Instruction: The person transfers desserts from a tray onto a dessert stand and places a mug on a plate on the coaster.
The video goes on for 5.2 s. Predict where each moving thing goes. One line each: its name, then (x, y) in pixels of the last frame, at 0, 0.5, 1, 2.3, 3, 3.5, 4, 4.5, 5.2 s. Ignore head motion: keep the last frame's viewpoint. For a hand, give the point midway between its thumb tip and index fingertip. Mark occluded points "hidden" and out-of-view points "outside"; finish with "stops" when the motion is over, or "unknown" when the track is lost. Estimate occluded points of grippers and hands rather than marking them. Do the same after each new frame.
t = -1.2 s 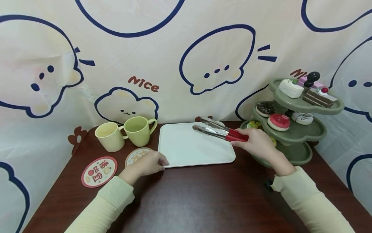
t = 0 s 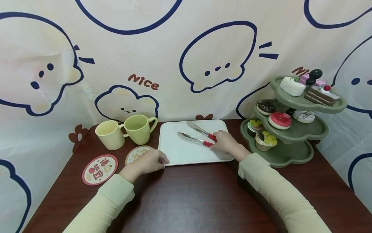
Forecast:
orange-rimmed round coaster: (139, 157) (139, 157) (139, 157) (140, 159) (140, 160) (139, 167) (140, 174) (144, 179) (147, 182)
left hand: (162, 165) (162, 165) (161, 167) (128, 155) (130, 153) (131, 159) (130, 167) (132, 176) (134, 182)
right hand: (208, 144) (211, 143) (215, 145) (153, 160) (146, 163) (148, 171) (148, 179) (158, 183) (157, 182)

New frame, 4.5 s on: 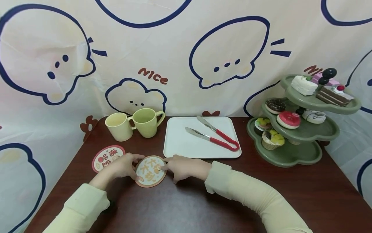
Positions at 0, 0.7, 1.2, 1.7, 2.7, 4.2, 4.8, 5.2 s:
orange-rimmed round coaster: (151, 172) (153, 175) (158, 178) (169, 184) (175, 185) (218, 183) (229, 181) (238, 179)
left hand: (139, 168) (140, 173) (145, 175) (157, 179) (161, 179) (197, 180) (196, 176) (191, 171)
right hand: (163, 175) (163, 175) (170, 169) (176, 171) (183, 174) (225, 173) (237, 172) (246, 171)

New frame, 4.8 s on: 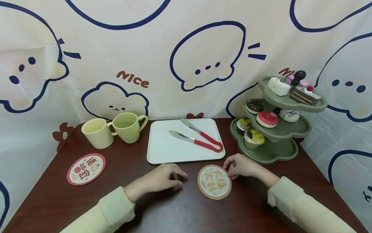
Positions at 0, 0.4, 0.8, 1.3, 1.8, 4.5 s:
orange-rimmed round coaster: (214, 182) (223, 179) (231, 179) (240, 178) (249, 178) hidden
left hand: (181, 180) (176, 175) (170, 171) (163, 163) (153, 156) (114, 129)
right hand: (222, 173) (230, 171) (238, 171) (248, 171) (258, 173) unknown

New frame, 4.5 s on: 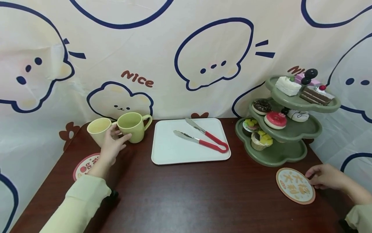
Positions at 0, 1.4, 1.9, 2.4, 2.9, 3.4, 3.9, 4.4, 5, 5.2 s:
green mug: (131, 127) (131, 127) (131, 128) (131, 129) (128, 129) (132, 130) (139, 135) (149, 138) (163, 146) (166, 148)
left hand: (119, 128) (126, 124) (126, 125) (127, 126) (124, 126) (127, 127) (135, 132) (145, 135) (158, 143) (161, 145)

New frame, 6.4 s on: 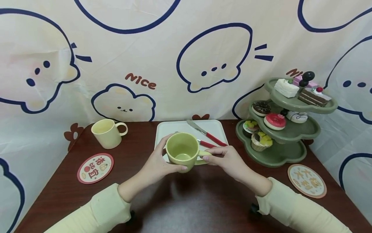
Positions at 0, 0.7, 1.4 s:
green mug: (183, 151) (205, 143) (244, 142)
left hand: (178, 150) (159, 142) (114, 134)
right hand: (199, 156) (220, 146) (261, 149)

